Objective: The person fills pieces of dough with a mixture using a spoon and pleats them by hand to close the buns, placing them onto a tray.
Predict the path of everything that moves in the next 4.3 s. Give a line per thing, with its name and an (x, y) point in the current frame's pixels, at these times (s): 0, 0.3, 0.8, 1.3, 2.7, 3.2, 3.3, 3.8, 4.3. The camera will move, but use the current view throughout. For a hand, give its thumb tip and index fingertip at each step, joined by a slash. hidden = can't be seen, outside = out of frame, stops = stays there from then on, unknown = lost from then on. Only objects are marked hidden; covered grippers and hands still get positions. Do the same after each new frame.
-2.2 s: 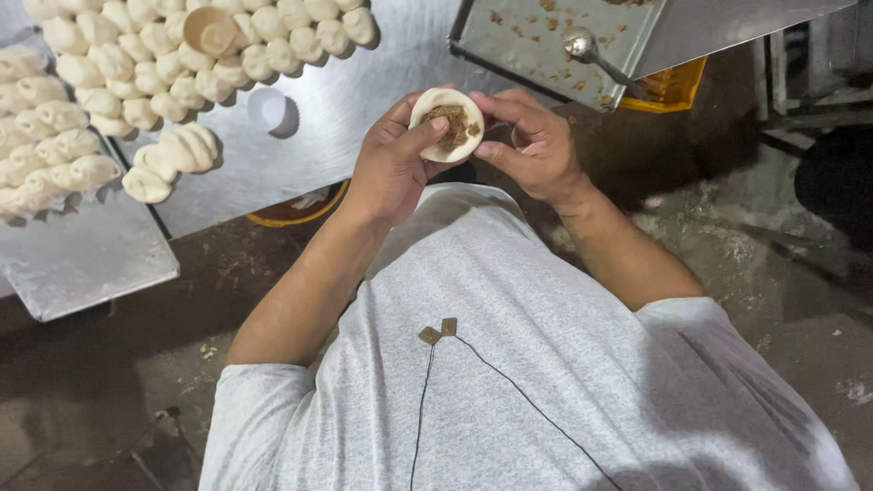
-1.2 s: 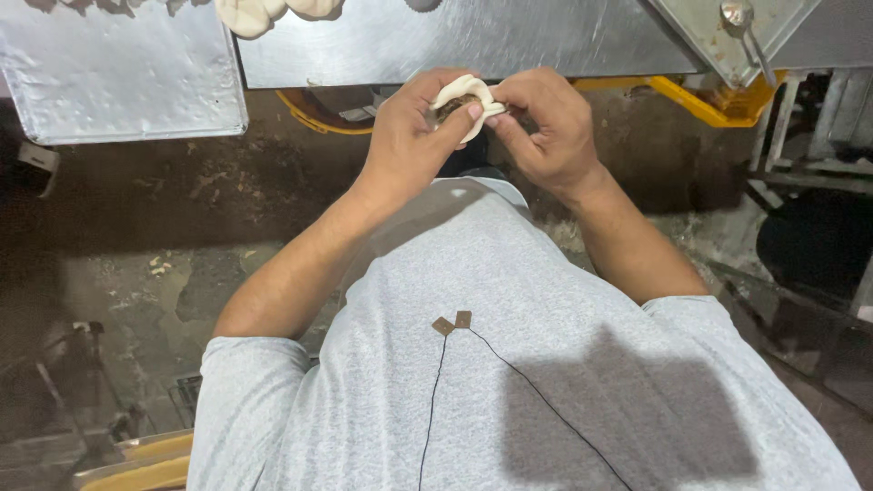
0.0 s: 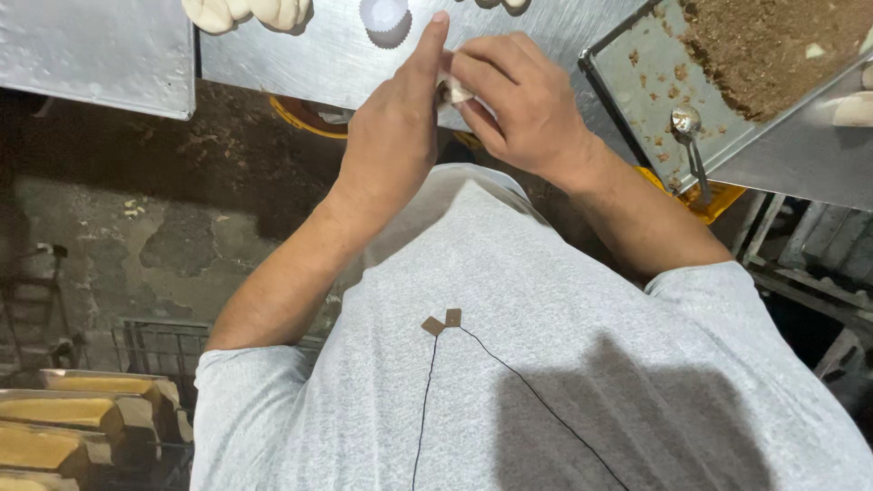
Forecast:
filled white dough bun: (453, 90) (447, 85) (413, 90) (375, 98) (333, 117) (278, 110) (276, 115) (299, 88) (302, 68)
left hand: (431, 98)/(432, 20) (422, 93)/(429, 8) (398, 95)/(386, 17) (364, 101)/(353, 70) (325, 102)/(313, 62) (236, 94)/(261, 91) (243, 84)/(263, 88) (268, 62)/(272, 56) (276, 38)/(279, 35)
right hand: (467, 94)/(461, 69) (461, 91)/(449, 70) (430, 99)/(424, 70) (397, 103)/(399, 92) (350, 119)/(347, 103) (285, 118)/(280, 96) (289, 117)/(286, 101) (324, 91)/(318, 68) (327, 71)/(308, 45)

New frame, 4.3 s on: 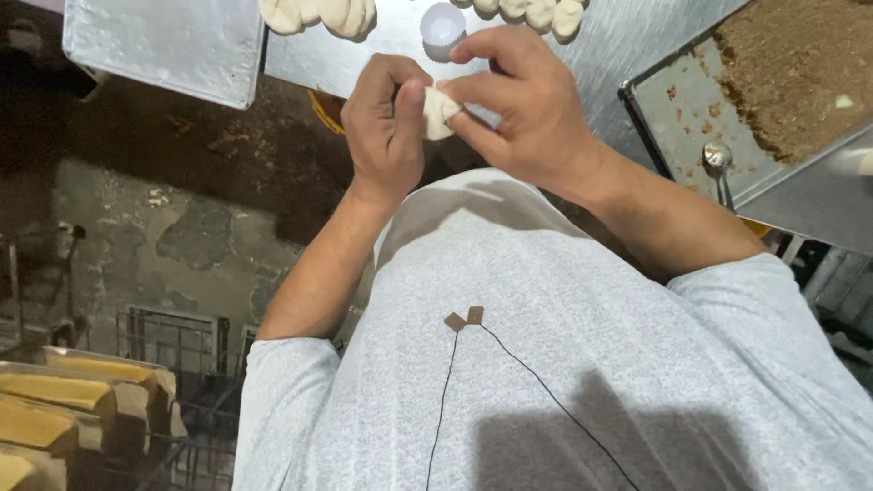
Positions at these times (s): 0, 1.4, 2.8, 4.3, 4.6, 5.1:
filled white dough bun: (438, 113) (103, 116) (298, 64) (399, 20) (408, 26) (423, 51)
white paper liner: (442, 26) (442, 26) (442, 26) (442, 26) (442, 26) (455, 91)
left hand: (424, 87)/(418, 82) (158, 171)/(154, 89) (352, 94)/(329, 56) (208, 73)/(210, 60) (265, 57)/(285, 54) (424, 8)/(462, 34)
right hand: (459, 117)/(453, 96) (226, 121)/(198, 98) (379, 77)/(367, 56) (421, 19)/(420, 16) (430, 33)/(431, 23) (436, 54)/(437, 36)

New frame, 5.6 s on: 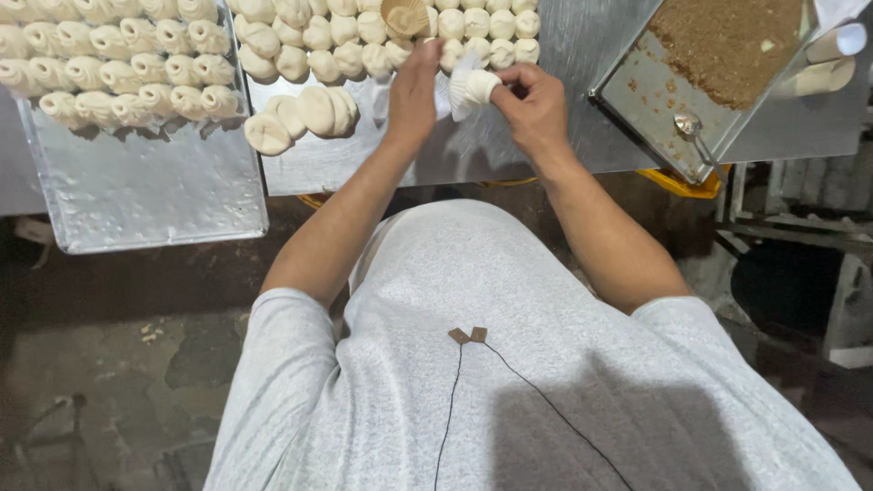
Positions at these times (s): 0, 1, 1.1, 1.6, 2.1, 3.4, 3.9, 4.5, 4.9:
filled white dough bun: (479, 87) (407, 153) (374, 177) (204, 189) (8, 87) (49, 91) stops
white dough piece for a bun: (322, 110) (322, 110) (322, 110) (322, 110) (322, 110) (319, 76) (328, 142) (526, 237) (626, 230)
white paper liner: (460, 93) (402, 163) (386, 182) (271, 194) hidden hidden hidden hidden hidden
white paper liner: (468, 60) (360, 85) stops
left hand: (429, 52)/(441, 44) (390, 114)/(401, 105) (358, 135)/(375, 125) (231, 189)/(226, 174) (65, 98)/(32, 86) (100, 217)/(74, 195) (313, 157)/(310, 127) (506, 230)/(505, 178) (584, 207)/(590, 197)
right hand: (488, 91)/(492, 86) (423, 146)/(407, 133) (393, 166)/(361, 146) (342, 160)/(335, 132) (425, 218)/(435, 201) (324, 105)/(321, 100) (362, 134)/(364, 122) (505, 230)/(510, 195) (609, 222)/(627, 197)

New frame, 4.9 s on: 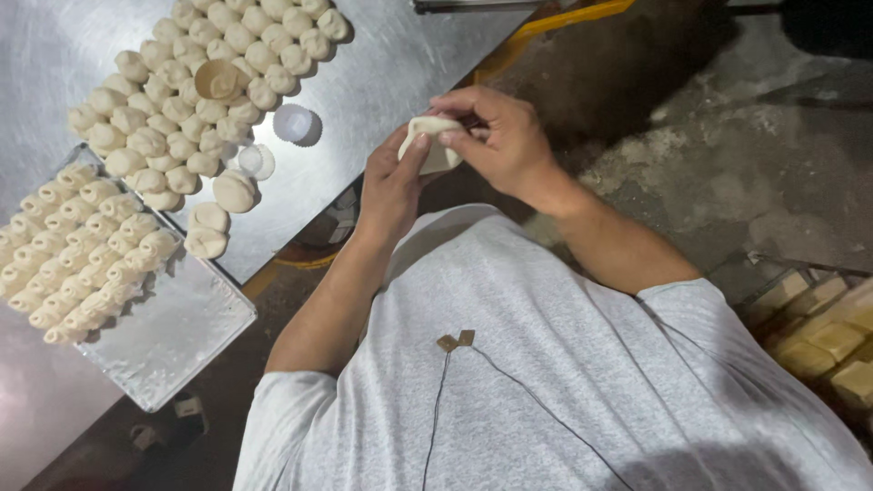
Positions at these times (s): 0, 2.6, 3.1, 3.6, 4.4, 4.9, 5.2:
white dough piece for a bun: (431, 142) (389, 63) (386, 74) (398, 59) outside outside outside
left hand: (421, 135)/(436, 117) (381, 87)/(374, 81) (374, 95)/(369, 89) (384, 83)/(379, 76) outside outside outside

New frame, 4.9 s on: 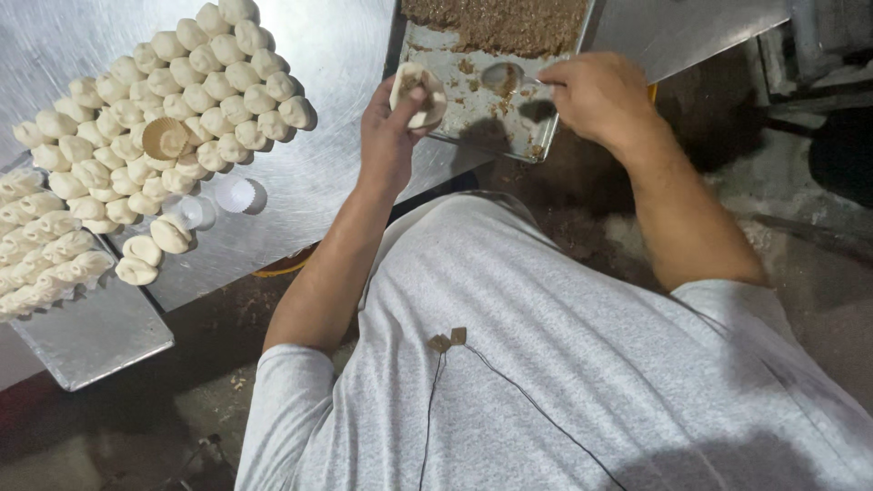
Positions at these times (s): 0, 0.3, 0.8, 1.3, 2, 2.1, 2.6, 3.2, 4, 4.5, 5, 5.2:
white dough piece for a bun: (417, 97) (410, 115) (324, 214) (254, 317) (206, 311) (203, 300) (173, 302) (151, 302) (139, 315) (147, 311) (156, 316) (158, 317)
metal scoop spoon: (521, 79) (524, 73) (440, 111) stops
left hand: (414, 92)/(416, 74) (400, 113)/(401, 88) (315, 217)/(322, 184) (257, 325)/(246, 287) (208, 319)/(169, 299) (209, 306)/(169, 289) (184, 300)/(87, 302) (164, 295)/(57, 299) (162, 306)/(60, 313) (158, 315)/(85, 318) stops
right hand: (557, 88)/(543, 77) (530, 92)/(527, 73) (368, 233)/(335, 197) (289, 312)/(269, 305) (239, 289)/(208, 297) (237, 285)/(188, 280) (209, 275)/(174, 279) (167, 287)/(122, 295) (165, 304)/(129, 311) (172, 297)/(140, 302) (174, 304)/(154, 310) (178, 302)/(148, 300)

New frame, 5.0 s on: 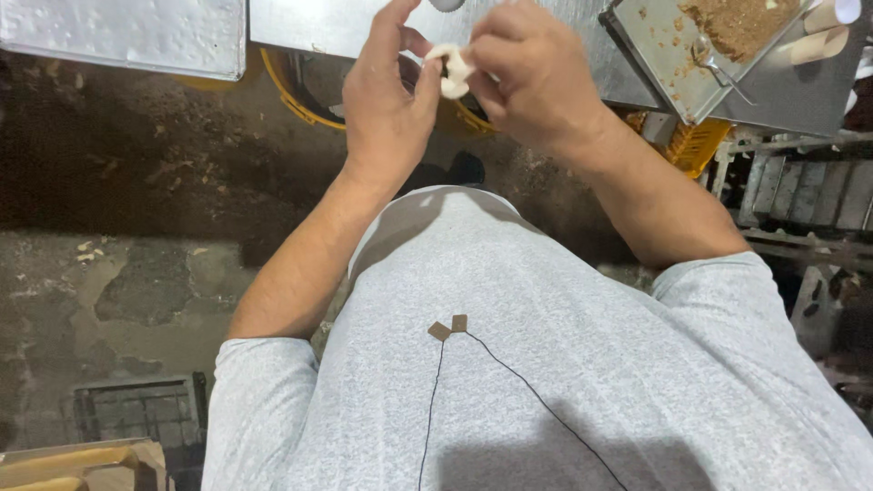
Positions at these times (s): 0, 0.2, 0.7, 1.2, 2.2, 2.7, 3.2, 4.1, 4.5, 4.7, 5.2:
white dough piece for a bun: (449, 70) (450, 72) (441, 80) (439, 65) (444, 73) (413, 90) (353, 128) (290, 145) (309, 152) (322, 150) (347, 153)
left hand: (436, 66)/(419, 1) (436, 65)/(427, 6) (426, 82)/(409, 25) (414, 66)/(405, 34) (430, 57)/(415, 37) (422, 114)/(384, 68) (369, 163)/(318, 96) (327, 139)/(288, 114) (336, 192)/(283, 108) (347, 175)/(307, 114) (363, 206)/(324, 119)
right hand: (466, 75)/(470, 63) (468, 76)/(466, 49) (464, 84)/(456, 64) (450, 66)/(446, 52) (467, 72)/(460, 42) (448, 82)/(433, 58) (385, 120)/(360, 101) (331, 138)/(326, 119) (362, 144)/(344, 137) (375, 144)/(368, 134) (384, 139)/(366, 122)

